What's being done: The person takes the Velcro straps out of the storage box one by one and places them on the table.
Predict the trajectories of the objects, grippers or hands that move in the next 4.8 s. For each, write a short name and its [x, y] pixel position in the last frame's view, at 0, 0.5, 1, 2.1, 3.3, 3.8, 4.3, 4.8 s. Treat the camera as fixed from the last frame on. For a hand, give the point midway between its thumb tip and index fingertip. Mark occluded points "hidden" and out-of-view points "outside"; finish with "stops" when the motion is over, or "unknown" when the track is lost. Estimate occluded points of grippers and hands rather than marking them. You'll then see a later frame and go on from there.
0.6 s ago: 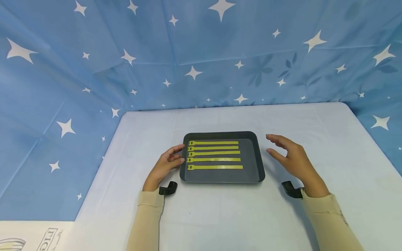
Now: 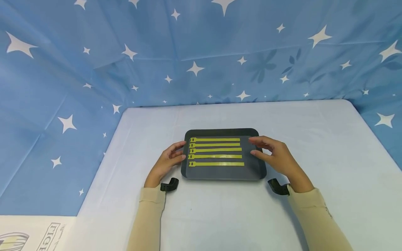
yellow Velcro strap: [217, 164] [217, 164] [217, 164] [217, 165] [217, 158] [237, 150] [257, 144] [280, 140]
right hand: [254, 147] [242, 152] [233, 159] [232, 166] [233, 161] [244, 152] [254, 152] [284, 156]

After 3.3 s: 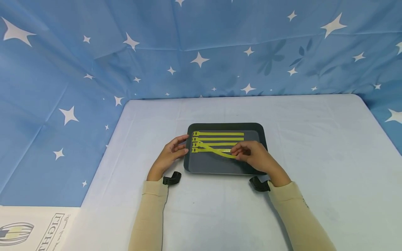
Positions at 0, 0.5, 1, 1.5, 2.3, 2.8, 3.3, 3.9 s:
yellow Velcro strap: [221, 153] [242, 145] [263, 139] [287, 136] [301, 150] [286, 151] [283, 154] [283, 154]
right hand: [237, 156] [249, 148] [260, 148] [291, 153] [300, 144] [287, 147] [285, 150] [286, 145]

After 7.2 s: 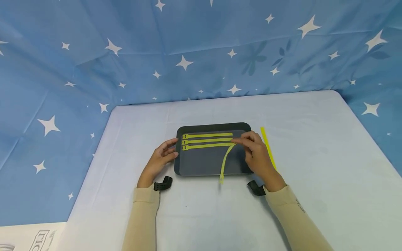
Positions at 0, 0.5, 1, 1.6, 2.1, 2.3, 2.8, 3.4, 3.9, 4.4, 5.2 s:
yellow Velcro strap: [227, 154] [282, 157] [308, 155] [297, 154] [288, 153] [287, 152] [287, 152] [273, 141] stops
right hand: [243, 143] [269, 148] [289, 152] [295, 141] [285, 142] [284, 142] [284, 143] [275, 136] [259, 132] [240, 130] [221, 140]

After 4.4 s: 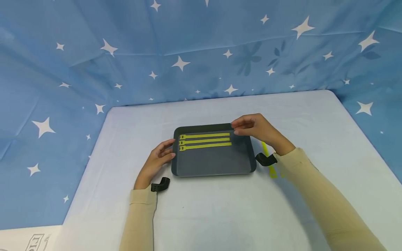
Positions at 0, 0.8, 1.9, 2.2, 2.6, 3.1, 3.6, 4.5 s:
yellow Velcro strap: [205, 146] [205, 146] [205, 149] [205, 151] [207, 140] [222, 126] [260, 139] [296, 142]
right hand: [237, 129] [218, 140] [219, 148] [219, 149] [219, 143] [233, 136] [257, 127] [293, 128]

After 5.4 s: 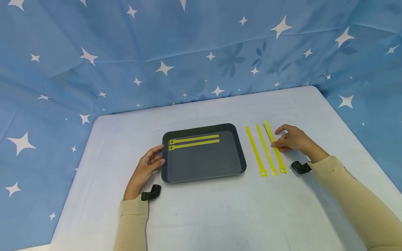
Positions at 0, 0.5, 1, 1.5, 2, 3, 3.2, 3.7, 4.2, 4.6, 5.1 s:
yellow Velcro strap: [275, 147] [275, 149] [266, 150] stops
right hand: [277, 140] [277, 140] [268, 131] [258, 127] [245, 127] [221, 131] [217, 133] [210, 136] [209, 142] [210, 146] [210, 145]

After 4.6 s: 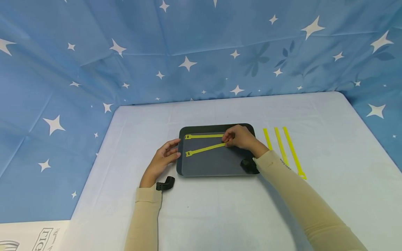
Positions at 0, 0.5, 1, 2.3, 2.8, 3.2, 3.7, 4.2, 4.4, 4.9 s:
yellow Velcro strap: [211, 147] [211, 144] [215, 138] [276, 142] [298, 145] [307, 145] [307, 150] stops
right hand: [227, 144] [226, 144] [232, 140] [278, 130] [301, 131] [310, 139] [307, 144] [306, 148] [307, 148] [305, 137]

